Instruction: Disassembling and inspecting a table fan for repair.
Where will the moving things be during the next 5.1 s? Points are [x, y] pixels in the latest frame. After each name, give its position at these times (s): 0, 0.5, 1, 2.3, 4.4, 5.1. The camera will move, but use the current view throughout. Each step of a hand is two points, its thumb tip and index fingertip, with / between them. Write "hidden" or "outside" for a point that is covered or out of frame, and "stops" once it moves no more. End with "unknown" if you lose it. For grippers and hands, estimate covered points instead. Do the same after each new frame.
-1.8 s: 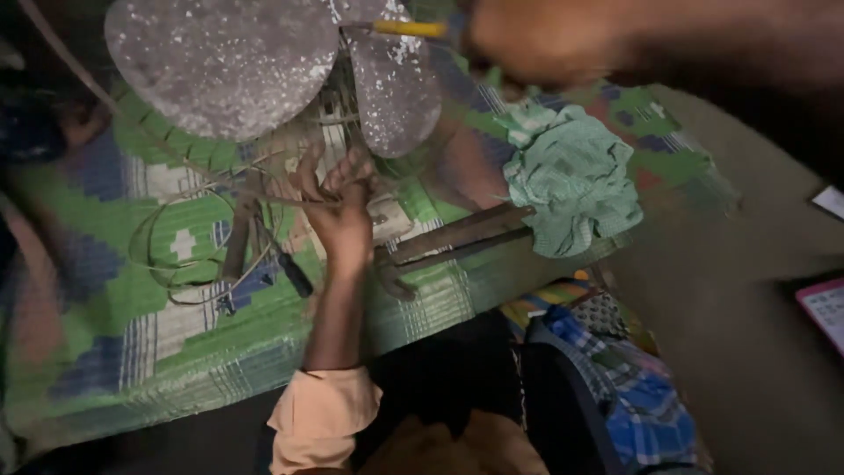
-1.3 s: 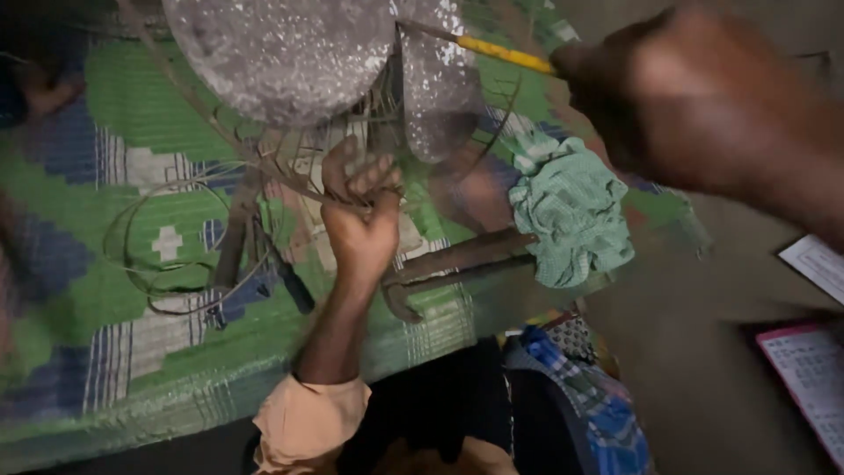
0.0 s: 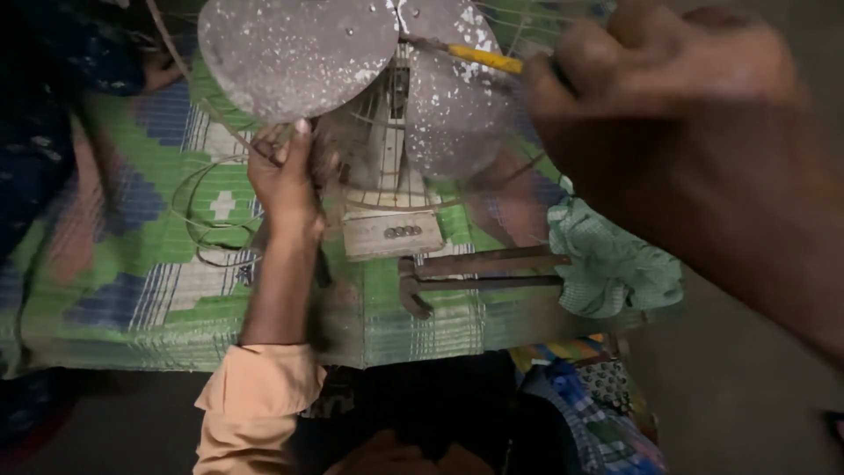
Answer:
yellow screwdriver with blue handle: [498, 61] [467, 58] hidden [477, 54] [454, 54] [446, 61]
left hand: [303, 126]/[282, 120] [308, 121]/[295, 120] [302, 116]/[290, 117] [359, 168]/[331, 140] [277, 126]/[308, 143] [298, 125]/[313, 138]
right hand: [578, 94]/[586, 83] [567, 102]/[557, 88] unknown

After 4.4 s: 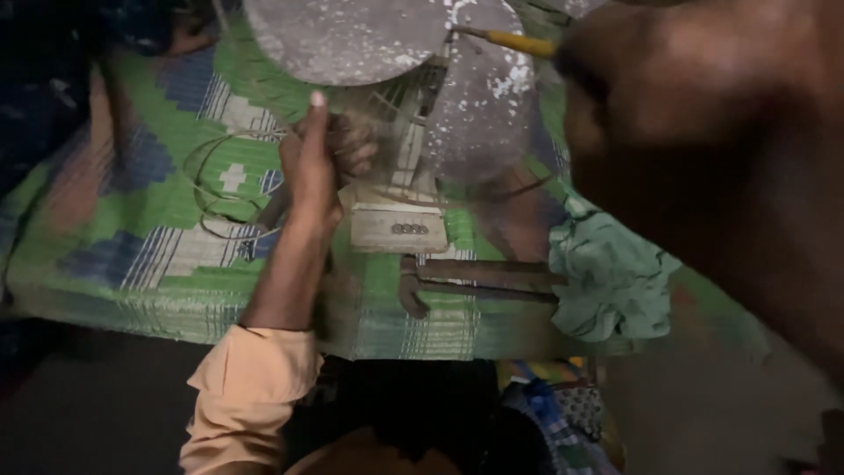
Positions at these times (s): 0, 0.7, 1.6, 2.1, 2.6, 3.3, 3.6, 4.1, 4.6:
yellow screwdriver with blue handle: [530, 45] [522, 51] [621, 113] [621, 210] [577, 173] [567, 167] [560, 168] [556, 168] [611, 175]
table fan with grey blades and wire guard: [429, 66] [438, 67] [446, 54] [446, 54] [455, 45] [456, 47] [452, 47] [455, 52] [449, 73]
left hand: [315, 100]/[340, 122] [335, 102]/[347, 118] [332, 90]/[196, 43] [434, 150]/[418, 37] [415, 96]/outside [405, 27]/outside [392, 51]/[373, 21] [407, 43]/outside [398, 99]/[397, 37]
right hand: [604, 80]/[582, 86] [585, 76]/[569, 64] [683, 202]/[673, 145] [582, 224]/[585, 224] [493, 162]/[544, 154] [493, 164]/[516, 159] [492, 166]/[511, 171] [502, 168]/[512, 185] [646, 249]/[667, 198]

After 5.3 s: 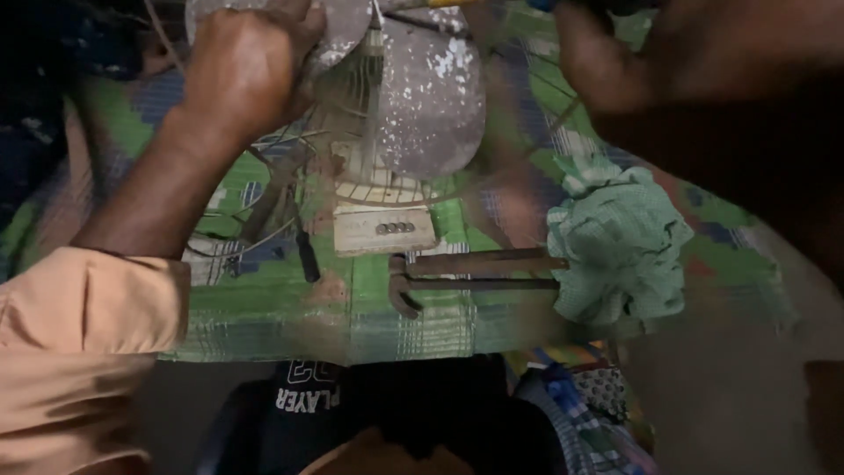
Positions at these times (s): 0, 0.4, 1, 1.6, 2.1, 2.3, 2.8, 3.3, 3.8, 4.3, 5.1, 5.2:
yellow screwdriver with blue handle: [455, 3] [484, 7] [412, 7] outside outside outside outside outside [476, 21] [482, 32] [466, 41] [464, 47]
table fan with grey blades and wire guard: [376, 66] [383, 70] [394, 63] [409, 57] [387, 30] [387, 30] [367, 51] [357, 46] [326, 59] [311, 37] [390, 77] [386, 81]
left hand: [311, 81]/[314, 15] [309, 70]/[316, 41] [345, 71]/[345, 67] [351, 89]/[342, 54] [366, 114]/[332, 38] [370, 200]/[323, 171] [397, 183]/[387, 141] [394, 181]/[384, 140] [385, 170]/[364, 137] [385, 188]/[369, 143] [372, 181]/[370, 147] [373, 182]/[370, 151]
right hand: [598, 31]/[604, 15] [565, 20]/[558, 12] [504, 26]/[497, 20] [509, 0]/[508, 6] [449, 53]/[442, 16] [448, 0]/outside [472, 5]/[494, 16] [511, 24]/outside [558, 9]/[554, 37] [568, 87]/[534, 27] [502, 73]/[506, 53] [509, 83]/[508, 62]

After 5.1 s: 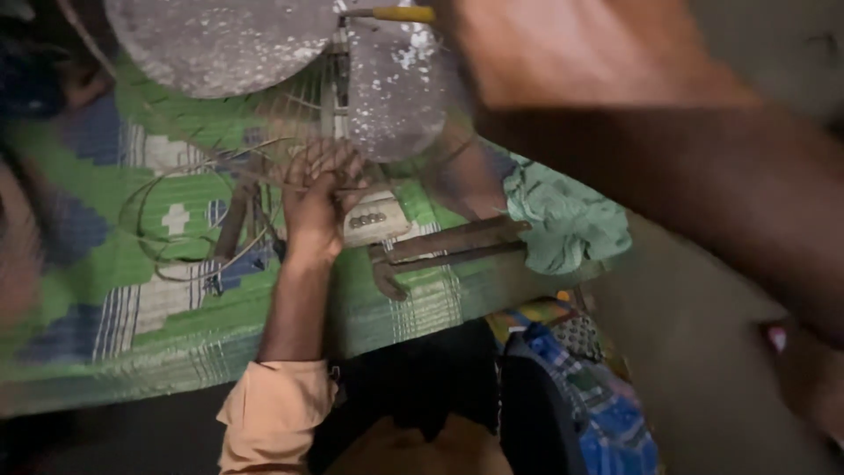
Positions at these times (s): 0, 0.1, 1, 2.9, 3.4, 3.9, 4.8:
yellow screwdriver with blue handle: [409, 15] [410, 21] [362, 10] hidden hidden [425, 12] hidden
table fan with grey blades and wire guard: [336, 63] [335, 68] [314, 66] [324, 43] [307, 34] [327, 62] [323, 61]
left hand: [336, 173]/[326, 140] [337, 174]/[328, 143] [342, 170]/[331, 152] [338, 158]/[324, 136] [329, 151]/[321, 132] [354, 178]/[325, 143] [344, 167]/[333, 142]
right hand: [449, 42]/[450, 21] [458, 50]/[453, 30] [458, 57]/[467, 55] unknown

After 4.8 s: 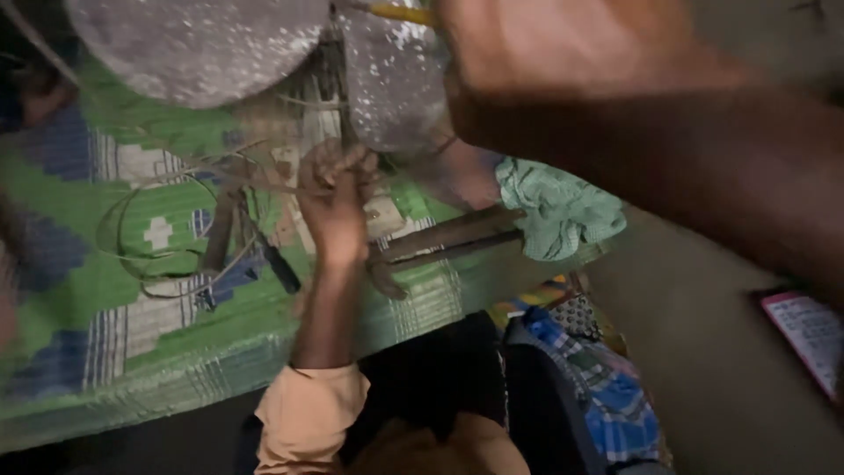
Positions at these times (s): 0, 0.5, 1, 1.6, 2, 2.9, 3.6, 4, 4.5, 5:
yellow screwdriver with blue handle: hidden hidden outside [510, 195] [520, 196] [433, 190] [389, 195] stops
table fan with grey blades and wire guard: [323, 59] [290, 58] [296, 58] [335, 38] [334, 50] [322, 54] [322, 54] [322, 54] [322, 54] [330, 61]
black-handled long-nose pliers: [270, 253] [270, 253] [270, 253] [270, 253] [270, 253] [270, 253] [250, 264] [347, 334] [498, 56] [398, 15]
left hand: [348, 168]/[335, 143] [321, 147]/[308, 121] [311, 185]/[303, 162] [277, 146]/[178, 9] [233, 113]/[210, 2] [321, 352]/[298, 322] [289, 278]/[257, 264] [353, 348]/[328, 314] [319, 123]/[276, 39] [242, 82]/[249, 60]

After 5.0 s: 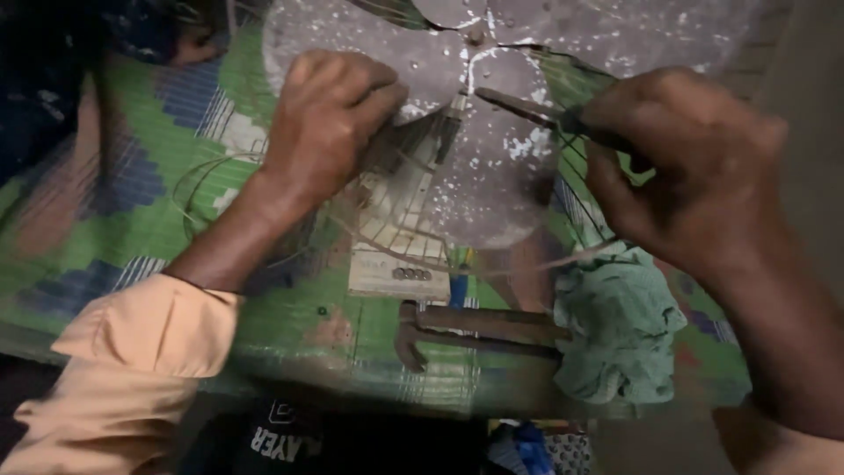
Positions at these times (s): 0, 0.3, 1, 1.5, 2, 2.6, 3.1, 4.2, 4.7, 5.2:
table fan with grey blades and wire guard: [455, 112] [468, 110] [466, 102] [466, 108] [459, 100] [454, 94] [451, 100] [459, 97] [461, 92] [471, 100]
black-handled long-nose pliers: [564, 121] [544, 124] [491, 94] [485, 102] [478, 80] [508, 84] [517, 74] [546, 92] [546, 82] [577, 114]
left hand: [376, 110]/[392, 95] [411, 134]/[411, 110] [402, 139]/[406, 110] [403, 130]/[404, 106] [426, 112]/[440, 74] [446, 150]/[429, 86] [390, 205]/[378, 170] [352, 125]/[258, 78] [331, 79]/[299, 80] [385, 125]/[338, 95]
right hand: [593, 138]/[594, 122] [576, 162]/[568, 127] [486, 174]/[522, 135] [489, 178]/[522, 135] [506, 96]/[511, 81] [513, 95]/[521, 50] [529, 72]/[542, 47] [551, 103]/[563, 79] [543, 89]/[571, 76] [576, 128]/[601, 124]

